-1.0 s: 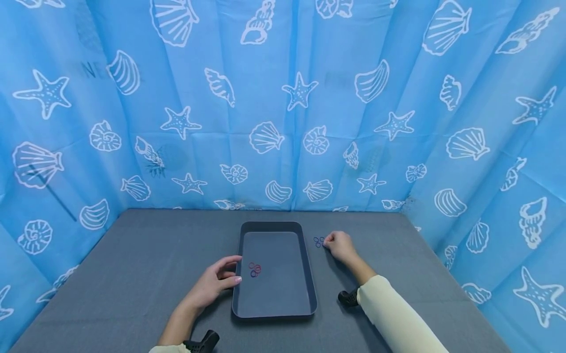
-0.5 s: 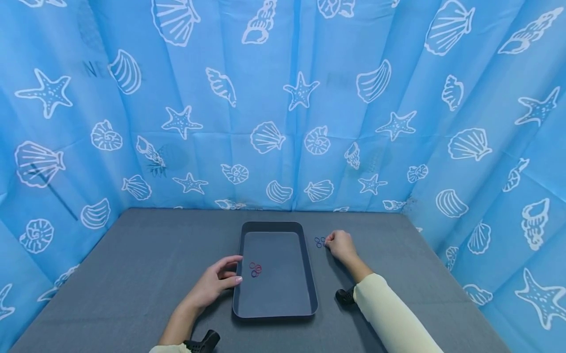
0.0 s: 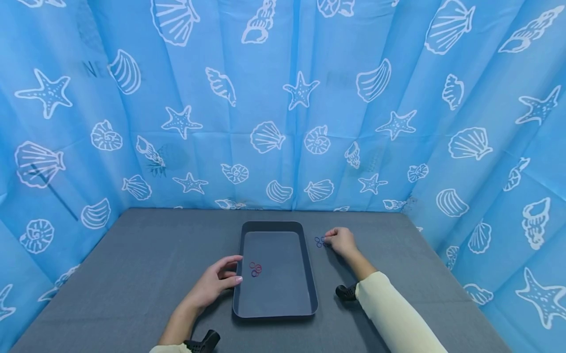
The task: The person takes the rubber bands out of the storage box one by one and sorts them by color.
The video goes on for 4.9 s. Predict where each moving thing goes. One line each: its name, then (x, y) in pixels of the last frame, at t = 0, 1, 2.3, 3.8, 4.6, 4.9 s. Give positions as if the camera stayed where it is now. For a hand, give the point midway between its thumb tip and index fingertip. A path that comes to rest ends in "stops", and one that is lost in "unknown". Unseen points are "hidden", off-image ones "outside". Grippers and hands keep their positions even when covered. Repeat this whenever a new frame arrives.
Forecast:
red rubber band: (253, 265) (253, 265) (253, 265) (253, 263) (273, 245) (285, 241)
right hand: (331, 239) (294, 228) (256, 257) (258, 260) (278, 241) (290, 237)

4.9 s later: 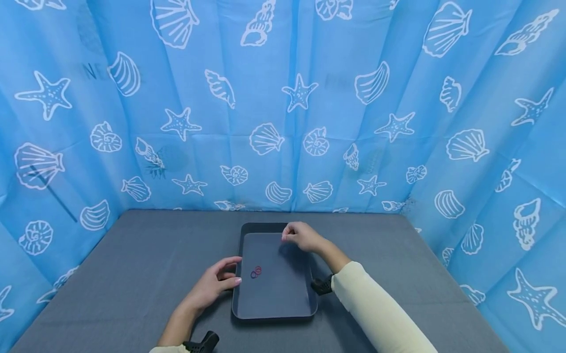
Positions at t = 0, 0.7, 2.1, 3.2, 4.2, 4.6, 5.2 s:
red rubber band: (284, 242) (310, 246) (320, 253) hidden (320, 250) stops
right hand: (289, 239) (317, 243) (326, 251) (305, 226) (269, 253) (264, 264) (263, 267)

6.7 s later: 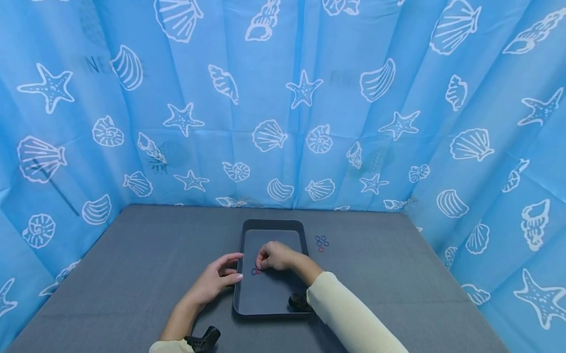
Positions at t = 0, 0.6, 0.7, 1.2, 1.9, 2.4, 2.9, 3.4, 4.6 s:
red rubber band: (259, 269) (261, 264) (262, 261) (281, 245) (309, 239) (324, 246) (328, 249) stops
right hand: (264, 267) (267, 259) (268, 256) (286, 241) (314, 235) (330, 244) (335, 247) (335, 248) (314, 226)

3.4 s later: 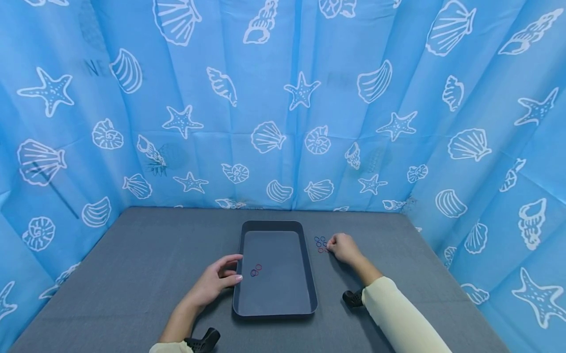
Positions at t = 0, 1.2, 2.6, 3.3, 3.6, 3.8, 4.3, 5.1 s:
red rubber band: (258, 267) (258, 267) (258, 267) (258, 267) (258, 267) (259, 266) (263, 260) (292, 240)
right hand: (335, 248) (313, 227) (267, 254) (263, 266) (263, 266) (264, 265) (269, 256) (297, 238)

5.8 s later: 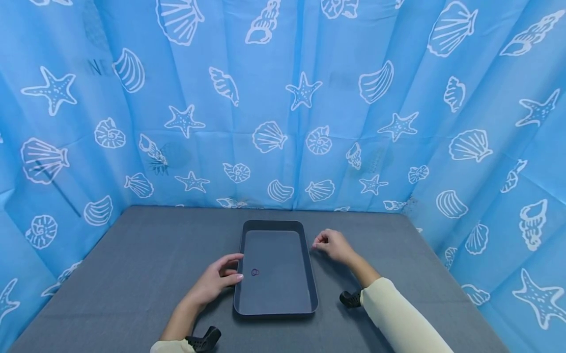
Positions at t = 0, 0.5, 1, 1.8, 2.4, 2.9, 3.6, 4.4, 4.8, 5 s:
red rubber band: (313, 249) (321, 255) stops
right hand: (321, 246) (326, 254) (329, 254) (329, 241) (307, 229) (288, 233) (263, 255) (259, 270) stops

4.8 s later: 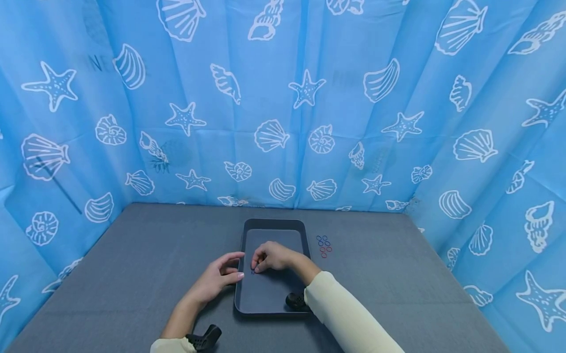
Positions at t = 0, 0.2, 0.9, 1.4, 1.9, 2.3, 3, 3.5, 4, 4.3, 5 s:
blue rubber band: (255, 271) (255, 271) (255, 270) (253, 269) (255, 264) (264, 256) (296, 237) (320, 237) (330, 240) stops
right hand: (260, 270) (260, 269) (261, 270) (258, 268) (259, 261) (270, 253) (301, 234) (325, 234) (335, 239) (338, 241) (340, 241)

